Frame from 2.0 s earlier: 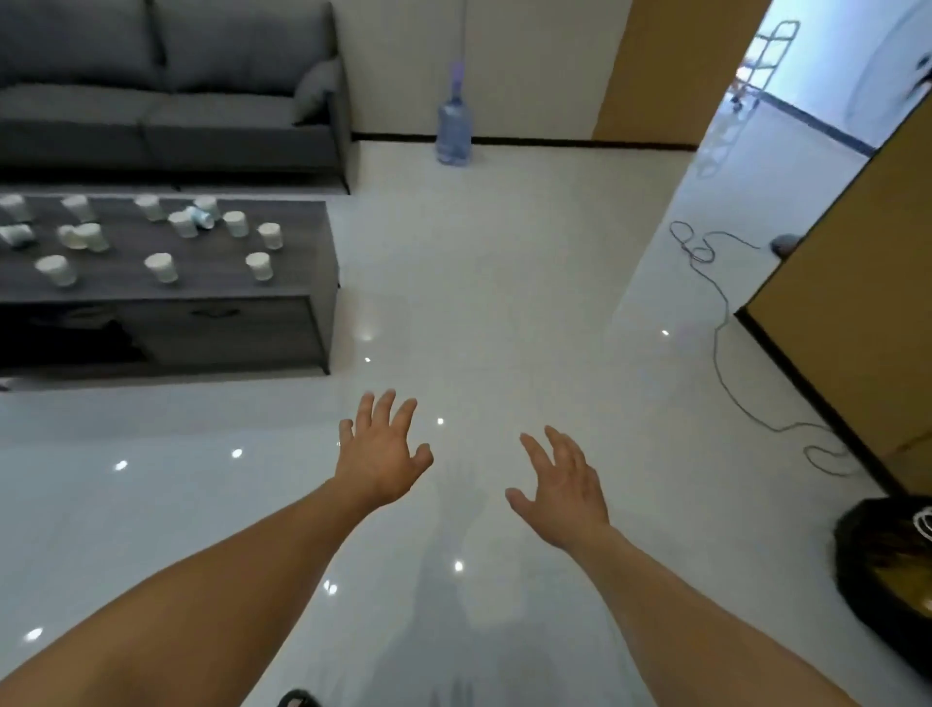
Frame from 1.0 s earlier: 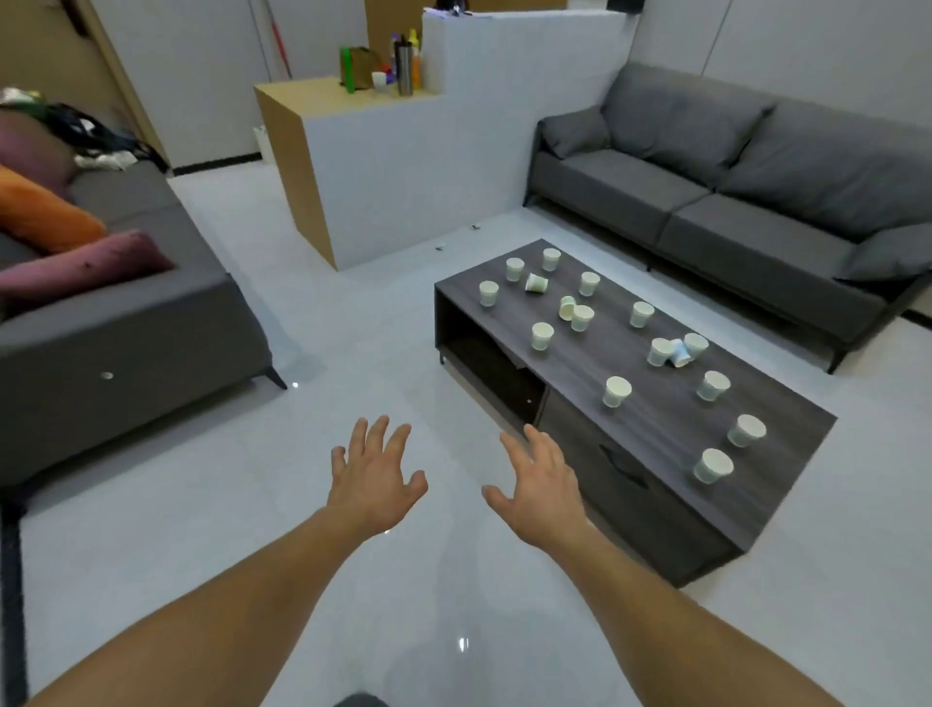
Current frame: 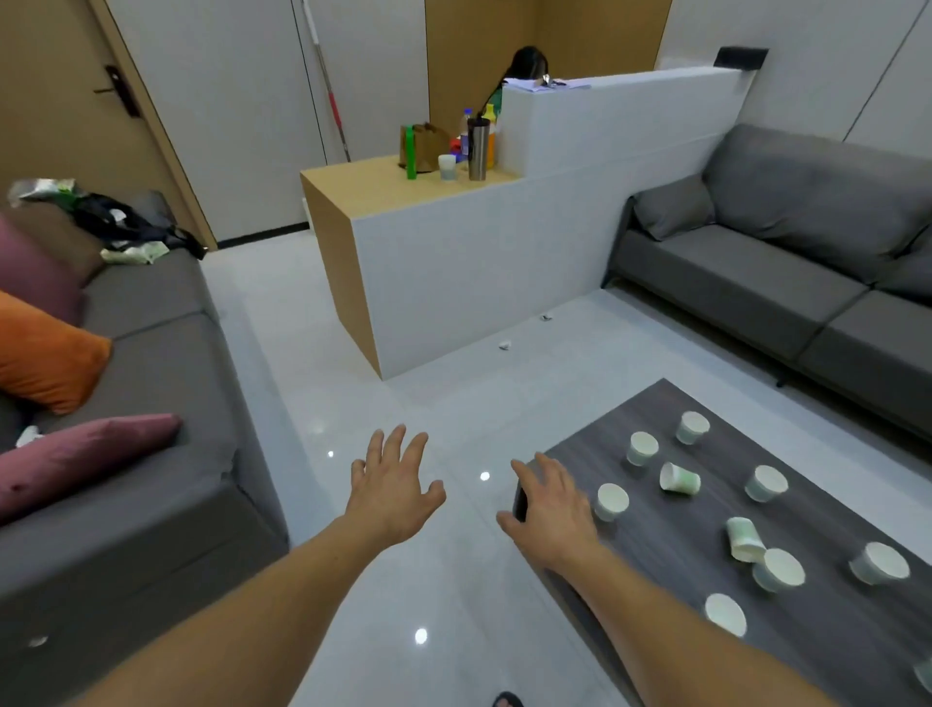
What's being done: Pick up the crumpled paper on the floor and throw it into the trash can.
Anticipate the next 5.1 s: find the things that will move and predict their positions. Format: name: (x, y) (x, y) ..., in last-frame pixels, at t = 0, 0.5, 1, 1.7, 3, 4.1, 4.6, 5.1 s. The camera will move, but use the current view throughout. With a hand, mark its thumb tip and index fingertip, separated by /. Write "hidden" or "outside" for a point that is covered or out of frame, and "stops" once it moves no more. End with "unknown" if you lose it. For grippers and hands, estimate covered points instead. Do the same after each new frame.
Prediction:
crumpled blue-white paper: (546, 316) (546, 316) (546, 316) (546, 316) (546, 316) (532, 370) (540, 381) (543, 322)
crumpled blue-white paper: (504, 346) (504, 346) (504, 346) (504, 346) (504, 346) (504, 346) (532, 355) (535, 303)
left hand: (436, 475)/(417, 427) (444, 325)/(434, 302) (478, 263)/(474, 250) (531, 221)/(525, 215) (546, 299)/(532, 303) (536, 357)/(530, 359) (543, 368)/(534, 372) (552, 303)/(540, 309)
right hand: (500, 507)/(518, 454) (486, 346)/(502, 321) (508, 285)/(525, 269) (552, 233)/(562, 224) (559, 301)/(550, 296) (528, 345)/(511, 339) (535, 354)/(525, 356) (542, 303)/(527, 306)

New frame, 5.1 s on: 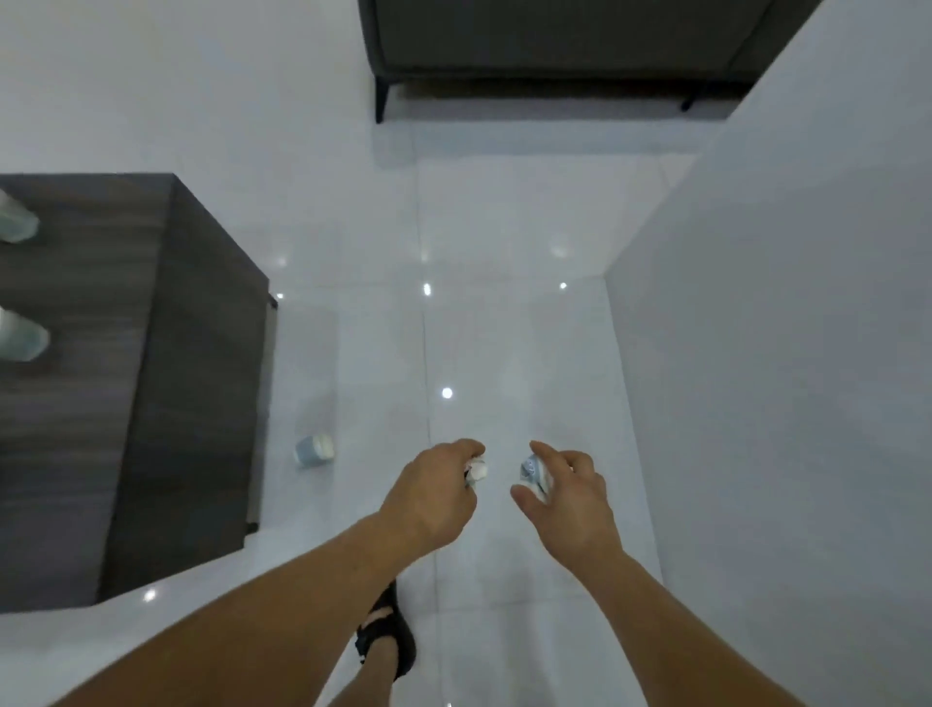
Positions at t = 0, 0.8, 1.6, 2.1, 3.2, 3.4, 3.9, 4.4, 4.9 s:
crumpled blue-white paper: (475, 471) outside outside outside outside outside outside outside outside
crumpled blue-white paper: (534, 472) outside outside outside outside outside outside outside outside
left hand: (466, 480)/(478, 442) outside outside outside outside outside outside outside outside
right hand: (516, 485)/(532, 441) outside outside outside outside outside outside outside outside

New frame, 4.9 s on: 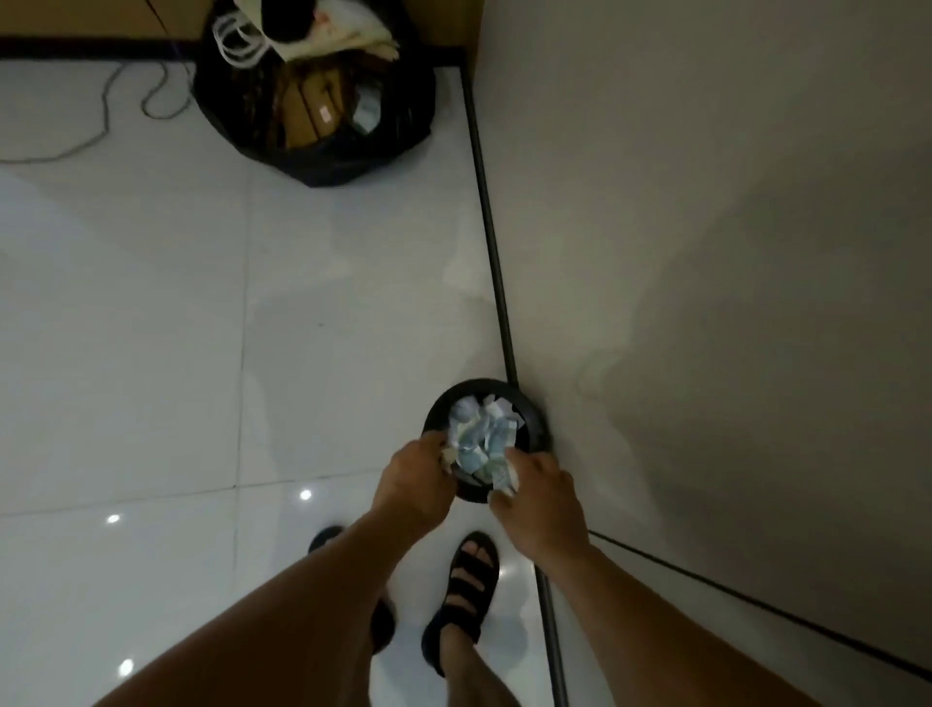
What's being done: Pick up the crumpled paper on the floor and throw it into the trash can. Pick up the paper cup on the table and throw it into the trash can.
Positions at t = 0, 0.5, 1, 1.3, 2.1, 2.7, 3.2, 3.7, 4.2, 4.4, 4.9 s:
left hand: (444, 466)/(448, 445) (442, 458)/(422, 419) (217, 479)/(181, 412) outside unknown
right hand: (493, 488)/(507, 443) (473, 478)/(498, 438) (299, 491)/(330, 404) outside/(65, 589) unknown

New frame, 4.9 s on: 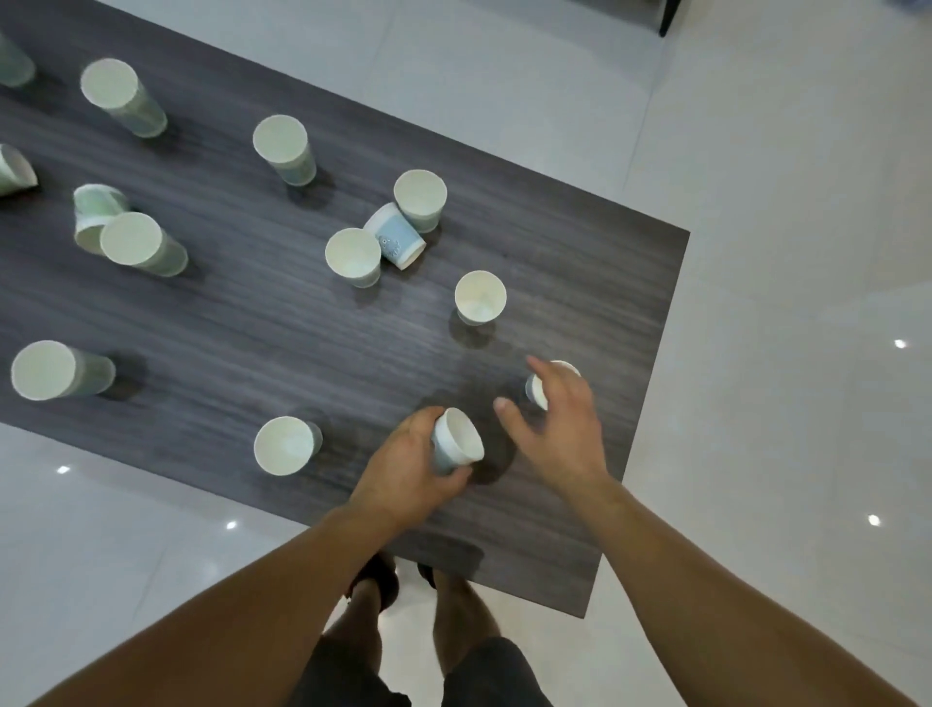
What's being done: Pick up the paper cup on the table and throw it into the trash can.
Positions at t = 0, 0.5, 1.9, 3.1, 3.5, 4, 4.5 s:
white and blue paper cup: (454, 440) (427, 437) hidden outside outside outside outside
white and blue paper cup: (548, 385) (535, 432) hidden hidden outside outside outside
left hand: (471, 465)/(452, 407) (446, 463)/(415, 394) unknown
right hand: (497, 401)/(529, 353) (525, 449)/(541, 395) unknown

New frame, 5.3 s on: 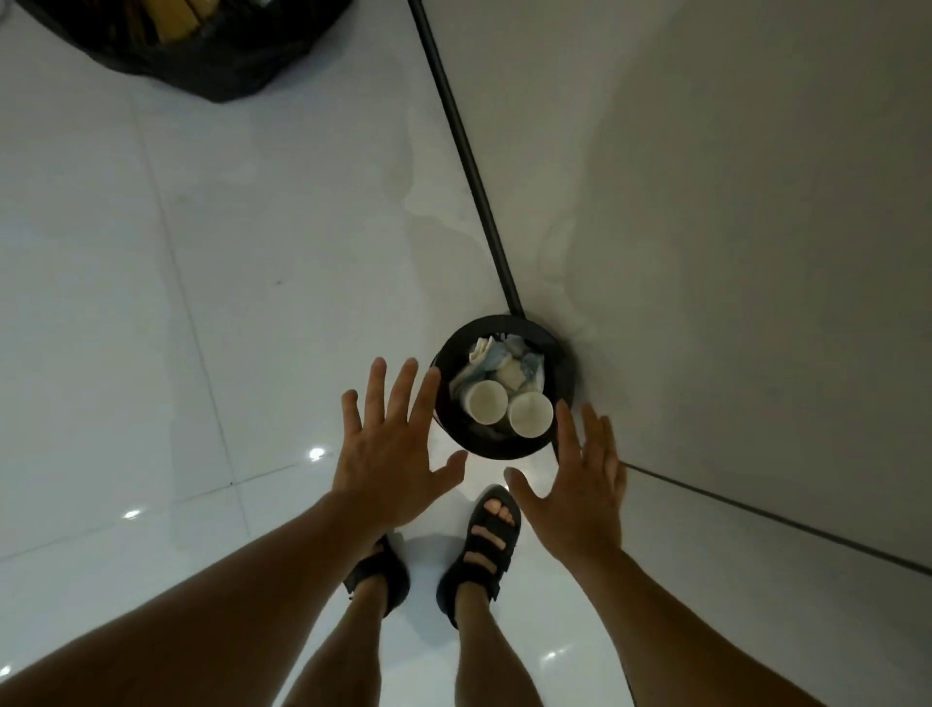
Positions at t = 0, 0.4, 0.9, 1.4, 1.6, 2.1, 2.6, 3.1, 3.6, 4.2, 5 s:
left hand: (465, 452)/(429, 371) outside/(0, 521) unknown
right hand: (505, 467)/(563, 402) (401, 706)/(461, 499) unknown

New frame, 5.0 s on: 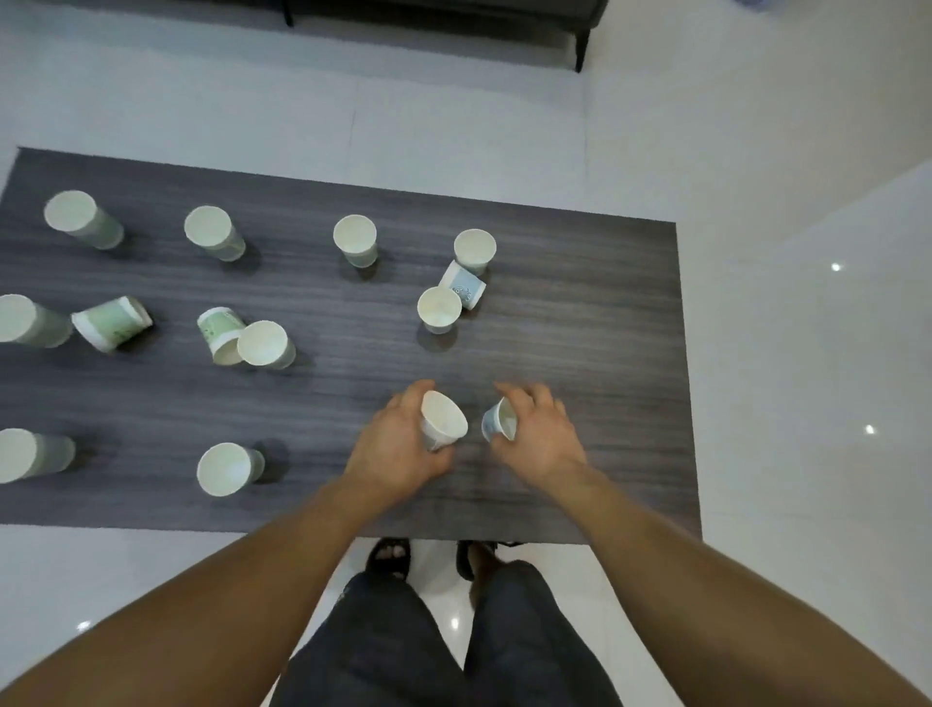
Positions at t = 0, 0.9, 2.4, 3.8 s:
white and blue paper cup: (441, 420) outside outside outside
white and blue paper cup: (499, 421) outside hidden outside
left hand: (452, 449)/(433, 383) outside unknown
right hand: (494, 434)/(498, 382) outside unknown

